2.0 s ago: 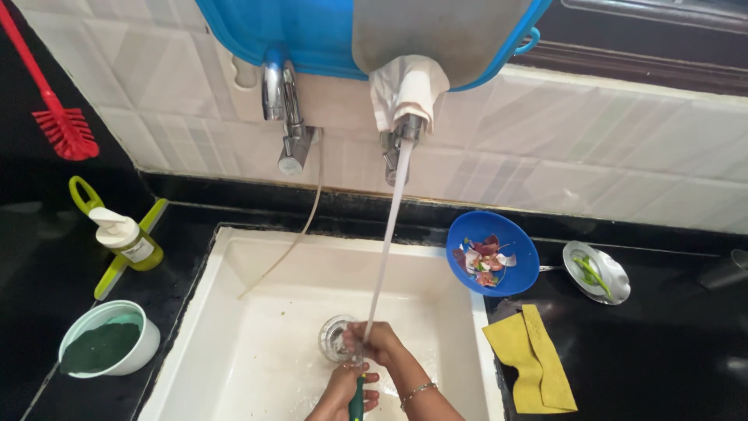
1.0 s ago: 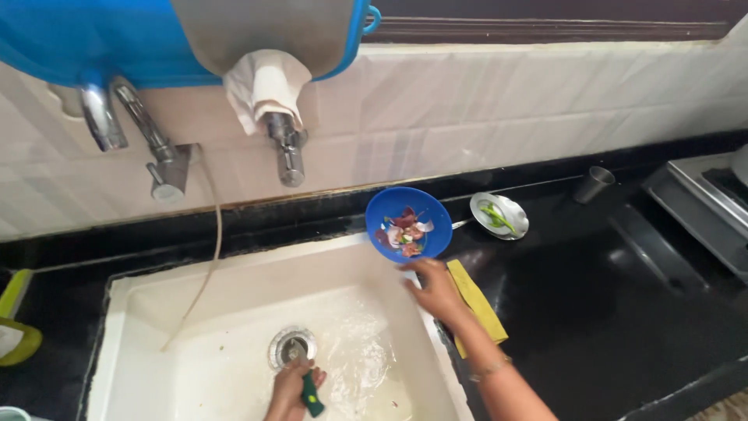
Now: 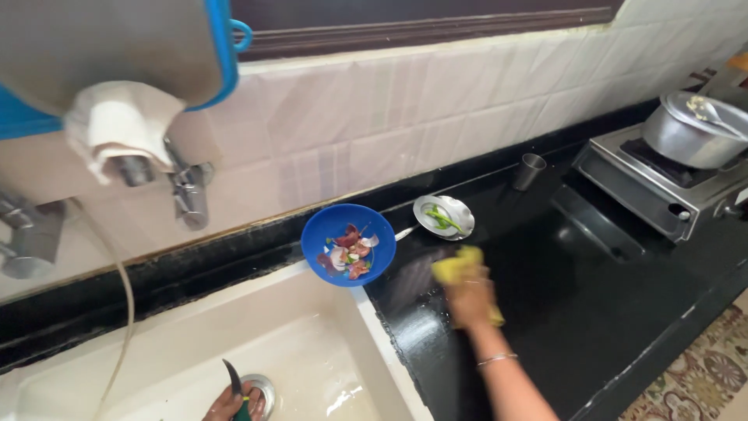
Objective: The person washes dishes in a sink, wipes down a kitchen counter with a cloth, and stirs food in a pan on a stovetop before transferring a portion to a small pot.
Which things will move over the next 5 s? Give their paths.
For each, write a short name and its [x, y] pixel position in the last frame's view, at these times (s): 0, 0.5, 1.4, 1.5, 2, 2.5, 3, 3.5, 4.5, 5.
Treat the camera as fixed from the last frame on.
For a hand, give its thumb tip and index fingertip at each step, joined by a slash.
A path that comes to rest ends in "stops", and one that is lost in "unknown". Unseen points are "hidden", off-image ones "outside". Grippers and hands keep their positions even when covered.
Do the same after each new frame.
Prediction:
green-handled knife: [238, 398] [347, 331] outside outside outside outside outside outside [738, 284] hidden
yellow cleaning cloth: [465, 281] [584, 280] outside outside outside outside outside outside outside outside
cutlery drawer: hidden hidden hidden hidden [672, 290] [686, 285] outside [696, 324] [744, 297] outside
left hand: [240, 395]/[244, 384] [354, 334]/[335, 310] [728, 262]/[719, 256] [728, 274]/[719, 268] [665, 278]/[665, 277] [689, 281]/[690, 284] outside [717, 394]/[690, 383] [735, 345]/[730, 334] outside

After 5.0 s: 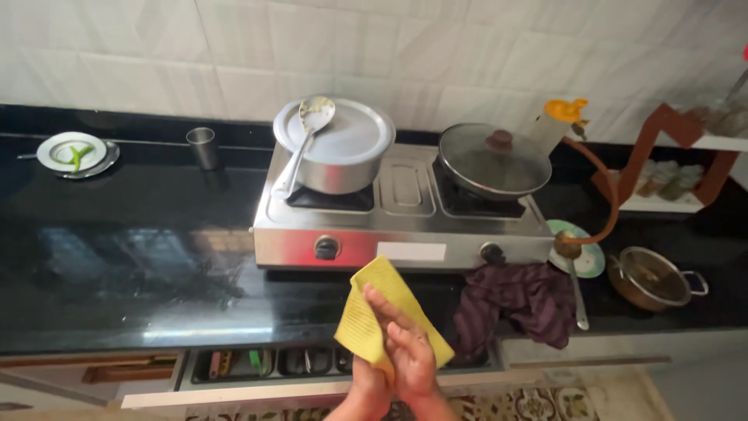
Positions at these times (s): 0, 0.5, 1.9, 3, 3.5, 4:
yellow cleaning cloth: [383, 318] [181, 304] hidden hidden hidden hidden
dark purple cloth: [514, 304] [514, 304] [459, 265] [458, 241] stops
large glass lid with brown knob: [494, 159] [494, 159] [494, 159] [495, 165] [490, 174] [496, 122]
steel serving spoon: [574, 275] [574, 275] [574, 275] [562, 274] [573, 243] [586, 204]
left hand: [362, 324]/[372, 302] [146, 304]/[157, 293] [439, 267]/[436, 277] [506, 149]/[506, 134] [498, 163]/[502, 151] [491, 105]/[497, 93]
right hand: [399, 323]/[373, 295] [305, 351]/[294, 344] [478, 297]/[494, 300] [552, 306]/[567, 300] unknown

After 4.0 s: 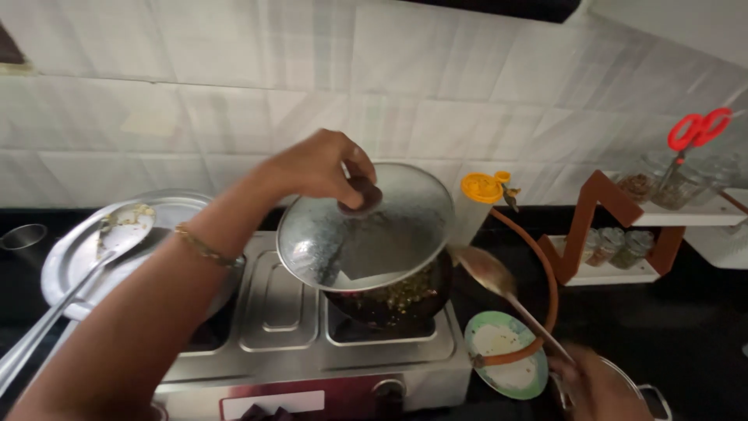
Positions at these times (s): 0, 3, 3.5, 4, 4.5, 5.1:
large glass lid with brown knob: [366, 226] [7, 310] stops
steel serving spoon: [514, 304] [478, 258] [482, 283] [392, 257] [438, 299] [436, 243]
left hand: [355, 204]/[368, 181] [67, 291]/[72, 278] unknown
right hand: [572, 396]/[561, 355] [542, 264]/[517, 247] [526, 306]/[517, 289] [452, 252]/[438, 249] [514, 308]/[474, 290] [476, 249]/[457, 234]

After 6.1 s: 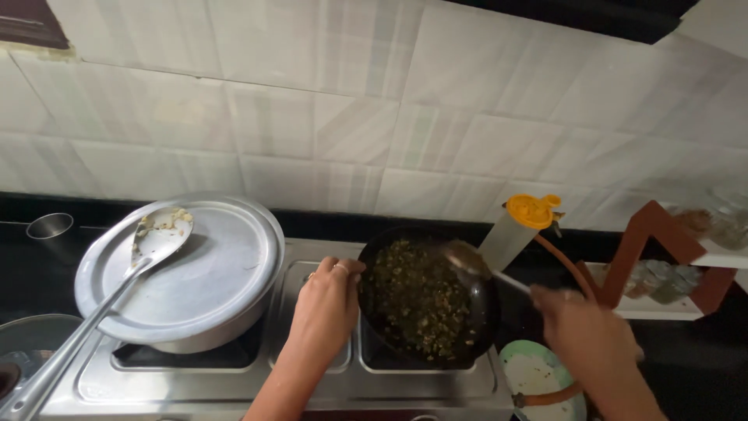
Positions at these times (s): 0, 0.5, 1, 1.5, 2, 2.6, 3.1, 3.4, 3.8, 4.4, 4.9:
steel serving spoon: [503, 277] [481, 316] [516, 295] [663, 335] [673, 390] [665, 380] [667, 382] [687, 388] [685, 391] outside [730, 375]
small copper and steel pot with two handles: hidden outside outside [683, 415] [704, 410] [700, 408] [683, 407] [680, 407] [677, 404] [684, 400] [660, 396]
small glass lid with metal knob: hidden hidden [673, 411] [673, 411] [673, 411] [673, 411] [673, 411] [673, 411] [669, 401] [666, 397] [647, 393]
left hand: [352, 276]/[359, 268] [357, 285]/[364, 275] outside [589, 408]/[589, 414] [586, 415]/[575, 415] [595, 413]/[567, 388] [601, 413]/[585, 384] [604, 410]/[586, 368] outside/[596, 384] outside/[607, 368] outside/[596, 381]
right hand: [543, 311]/[532, 298] [548, 315]/[507, 302] [583, 346]/[560, 314] [697, 398]/[693, 381] outside outside outside/[668, 419] outside outside [711, 411]/[727, 412] [690, 394]/[710, 397]

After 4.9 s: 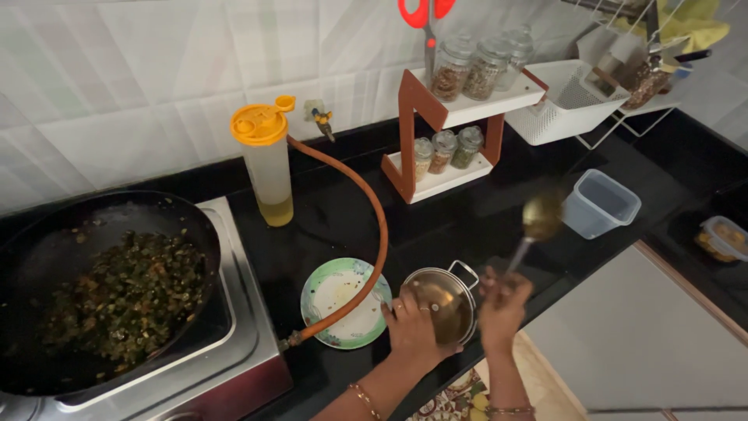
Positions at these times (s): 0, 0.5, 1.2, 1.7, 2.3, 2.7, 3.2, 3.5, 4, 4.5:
steel serving spoon: [524, 248] [538, 283] [495, 253] [435, 375] [352, 319] [361, 319] stops
small copper and steel pot with two handles: [438, 310] [443, 312] [437, 321] [433, 325] [443, 323] [437, 319] [486, 272] [504, 237] [435, 213] [377, 219]
small glass lid with metal knob: [435, 308] [442, 308] [434, 318] [439, 320] [439, 320] [440, 317] [472, 299] [490, 289] [519, 273] [462, 274]
left hand: [459, 353]/[416, 301] [473, 348]/[428, 311] [444, 361]/[417, 312] [348, 329]/[356, 319] [405, 315]/[384, 283] [409, 287]/[409, 283] [536, 263]/[518, 264] [578, 244]/[558, 239] [411, 167]/[412, 185] [299, 205]/[318, 205]
right hand: [492, 281]/[507, 277] [498, 294]/[517, 295] [494, 294]/[502, 284] [475, 418]/[462, 408] [382, 389]/[379, 367] [414, 326]/[446, 281] [440, 297]/[457, 262] [526, 279]/[499, 245] [543, 280]/[532, 270] [480, 266]/[485, 260]

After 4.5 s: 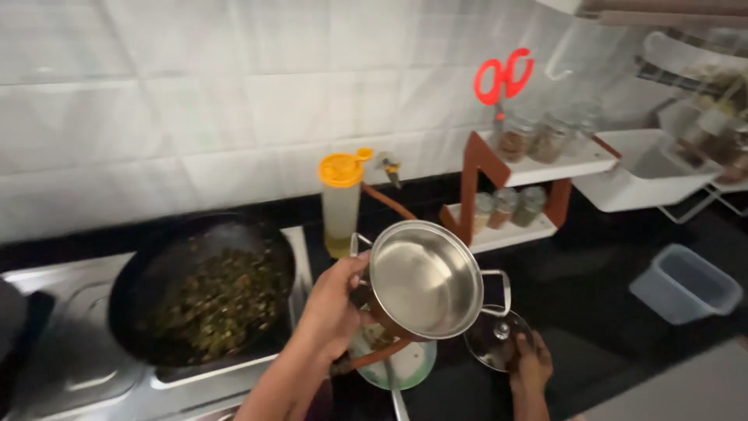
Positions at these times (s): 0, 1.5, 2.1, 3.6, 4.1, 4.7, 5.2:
steel serving spoon: [392, 377] [488, 382] [87, 350] outside [41, 359] [50, 387] [94, 342]
small copper and steel pot with two handles: [423, 282] outside outside outside outside outside outside
small glass lid with metal knob: [500, 339] [375, 419] stops
left hand: [357, 259]/[372, 260] outside outside outside outside outside outside
right hand: [520, 333]/[526, 327] [521, 396]/[521, 363] [319, 317]/[316, 296] [282, 299]/[293, 285] [293, 316]/[294, 305] [249, 349]/[270, 351] [331, 317]/[346, 315]

